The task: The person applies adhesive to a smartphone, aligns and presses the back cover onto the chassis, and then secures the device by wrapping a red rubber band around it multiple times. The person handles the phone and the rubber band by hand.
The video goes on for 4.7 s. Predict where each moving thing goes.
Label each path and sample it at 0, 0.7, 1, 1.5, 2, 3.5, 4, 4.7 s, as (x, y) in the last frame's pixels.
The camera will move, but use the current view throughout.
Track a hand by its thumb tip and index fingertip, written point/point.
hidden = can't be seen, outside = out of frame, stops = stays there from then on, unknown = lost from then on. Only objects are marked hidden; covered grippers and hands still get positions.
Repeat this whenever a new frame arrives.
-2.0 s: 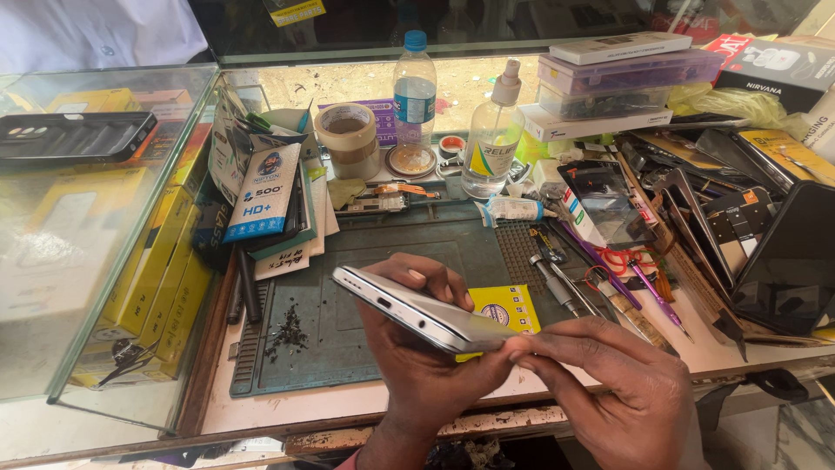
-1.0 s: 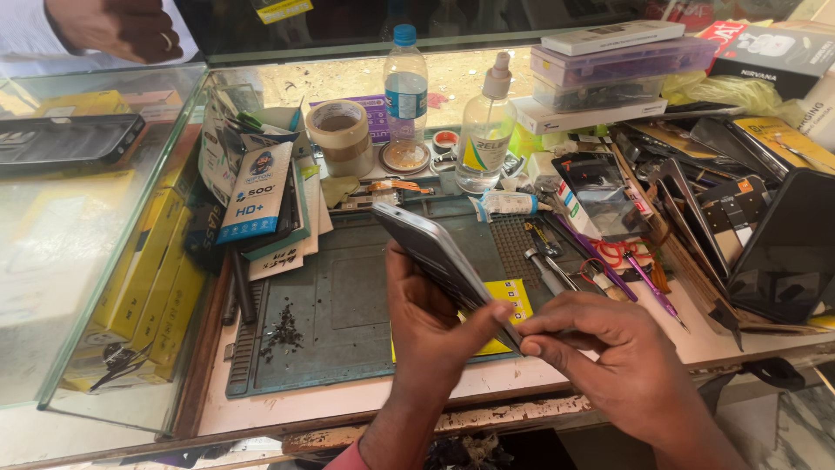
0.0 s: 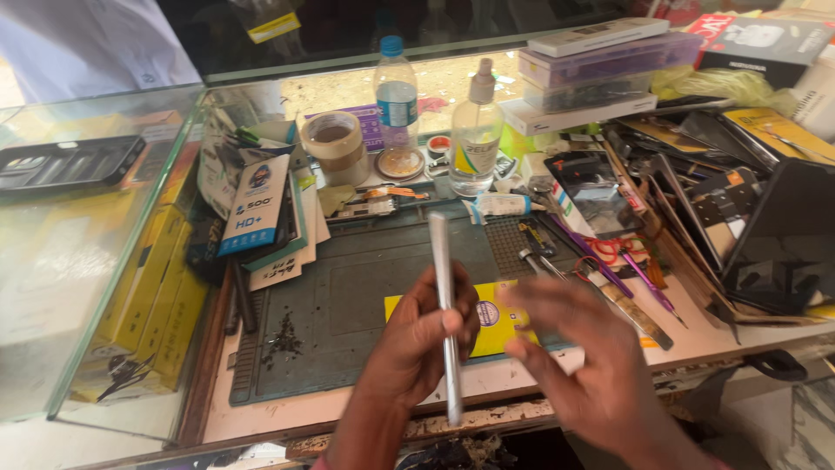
silver smartphone: (446, 317) (480, 387) (475, 384) (495, 359) (498, 366) (532, 392) (524, 384) (485, 380)
left hand: (452, 320)/(462, 277) (478, 407)/(527, 361) (475, 380)/(534, 367) (502, 342)/(545, 364) (513, 340)/(545, 381) (447, 369)/(449, 344) (463, 401)/(445, 278) (477, 375)/(467, 270)
right hand: (509, 342)/(504, 292) (529, 327)/(504, 296) (532, 310)/(506, 291) (545, 287)/(525, 253) (570, 313)/(526, 280) (589, 435)/(579, 378) (580, 438)/(586, 404) (546, 408)/(521, 393)

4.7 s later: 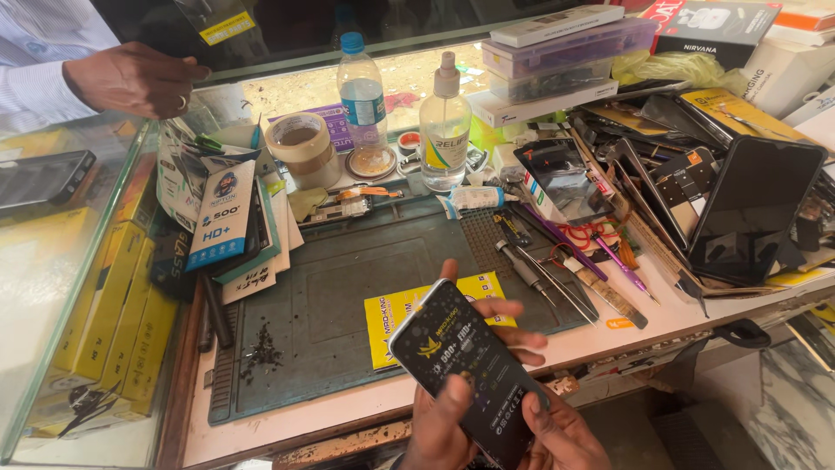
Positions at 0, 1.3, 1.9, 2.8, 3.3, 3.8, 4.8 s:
silver smartphone: (471, 373) (461, 414) (464, 422) (485, 423) (469, 403) (441, 417) (487, 388)
red rubber band: hidden (580, 235) (502, 329) (573, 308) (482, 417) (544, 375) (500, 417)
left hand: (457, 372)/(445, 265) (471, 416)/(473, 321) (468, 432)/(489, 328) outside/(517, 372) (479, 448)/(468, 342) outside/(482, 372) (481, 434)/(479, 329)
right hand: (533, 396)/(508, 383) (595, 221)/(595, 217) (520, 338)/(521, 322) (568, 324)/(549, 304) outside/(515, 459) (747, 355)/(664, 320) outside/(571, 463)

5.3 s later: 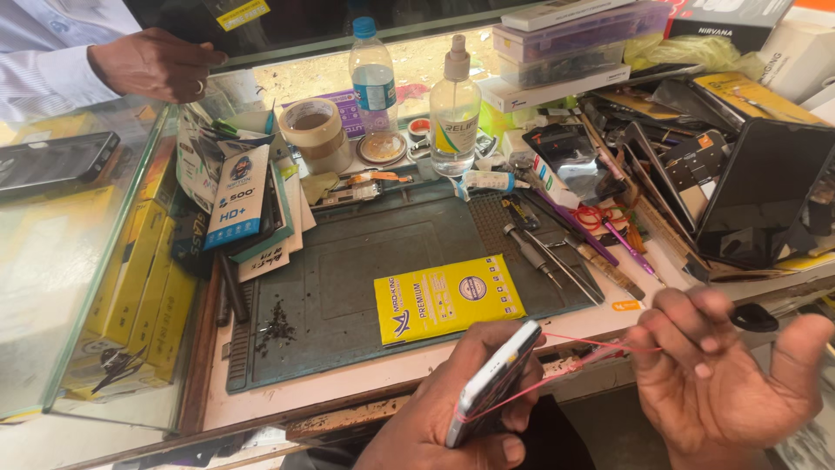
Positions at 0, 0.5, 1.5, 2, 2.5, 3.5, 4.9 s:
silver smartphone: (493, 386) (540, 430) (491, 410) (494, 414) (491, 415) (508, 398) (487, 413)
red rubber band: (555, 362) (548, 404) (499, 362) (498, 365) (496, 366) (510, 380) (491, 372)
left hand: (528, 458)/(537, 346) (516, 425)/(528, 357) (506, 443)/(546, 395) (490, 435)/(545, 395) (486, 435)/(536, 365) (525, 449)/(532, 339) (484, 430)/(539, 400)
right hand: (828, 328)/(707, 322) (631, 434)/(543, 338) (549, 360)/(553, 351) (555, 373)/(567, 366) (552, 370)/(557, 351) (548, 385)/(552, 360) (554, 363)/(552, 344)

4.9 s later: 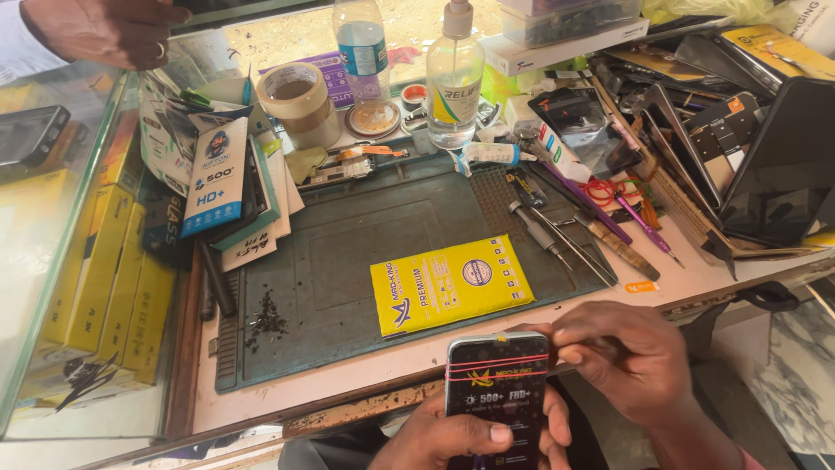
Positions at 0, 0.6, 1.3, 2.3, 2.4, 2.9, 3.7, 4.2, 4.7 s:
silver smartphone: (494, 415) (500, 414) (517, 377) (513, 405) (512, 403) (511, 414) (517, 391) (520, 397) (518, 422)
red rubber band: (497, 367) (503, 363) (515, 369) (518, 346) (515, 345) (509, 355) (511, 359) (525, 362) (540, 366)
left hand: (495, 441)/(552, 403) (495, 440)/(553, 405) (541, 425)/(533, 316) (537, 411)/(554, 345) (527, 410)/(554, 343) (507, 429)/(553, 330) (553, 437)/(563, 372) (565, 447)/(577, 424) (548, 434)/(565, 424)
right hand: (565, 357)/(563, 337) (562, 353)/(563, 328) (562, 362)/(559, 326) (577, 342)/(568, 314) (580, 341)/(574, 314) (572, 367)/(571, 344) (543, 386)/(539, 362) (548, 380)/(531, 364) (569, 377)/(536, 335)

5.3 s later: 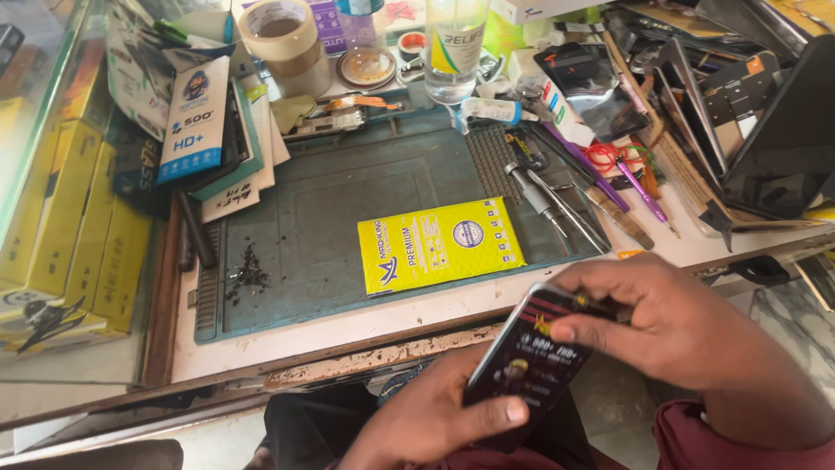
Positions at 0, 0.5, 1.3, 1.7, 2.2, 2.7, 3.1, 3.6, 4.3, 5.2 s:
silver smartphone: (524, 368) (553, 325) (540, 330) (544, 333) (590, 332) (616, 331) (614, 335) (602, 331) (576, 326) (570, 358)
red rubber band: (555, 313) (578, 272) (566, 273) (573, 277) (628, 278) (660, 284) (661, 286) (645, 284) (615, 273) (633, 351)
left hand: (520, 408)/(545, 359) (571, 433)/(483, 289) (541, 411)/(500, 305) (540, 409)/(504, 300) (561, 418)/(507, 301) (583, 416)/(531, 298) (579, 416)/(527, 298) (561, 413)/(521, 291) (551, 407)/(508, 285) (497, 410)/(529, 292)
right hand: (567, 337)/(546, 314) (580, 295)/(559, 269) (573, 376)/(543, 299) (576, 382)/(545, 295) (614, 385)/(572, 257) (638, 380)/(608, 255) (635, 384)/(597, 258) (669, 401)/(603, 254) (599, 375)/(581, 235) (674, 282)/(588, 294)

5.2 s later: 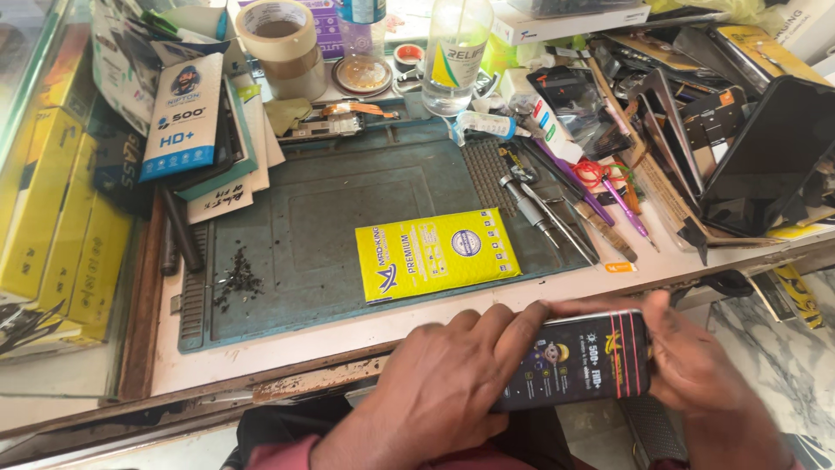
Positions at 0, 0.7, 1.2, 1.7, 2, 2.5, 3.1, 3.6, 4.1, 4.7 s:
silver smartphone: (564, 362) (538, 358) (492, 344) (537, 416) (535, 411) (506, 393) (483, 376) (472, 381) (467, 371) (468, 386)
red rubber band: (624, 354) (601, 400) hidden hidden hidden hidden hidden hidden (482, 447) hidden
red rubber band: hidden hidden hidden hidden hidden hidden (587, 172) (606, 182) (509, 269) (528, 280)
left hand: (496, 414)/(531, 297) (481, 451)/(421, 245) (535, 364)/(506, 283) (552, 436)/(540, 350) (557, 429)/(542, 362) (539, 406)/(519, 347) (513, 378)/(517, 332) (468, 346)/(507, 294) (460, 324)/(504, 295) (465, 357)/(515, 332)
right hand: (657, 290)/(574, 302) (625, 345)/(559, 346) (562, 355)/(530, 336) (562, 412)/(537, 377) (555, 402)/(541, 383) (619, 220)/(607, 202) (599, 168)/(606, 161) (609, 185)/(612, 179) (533, 271)/(524, 272) (545, 266)/(546, 274)

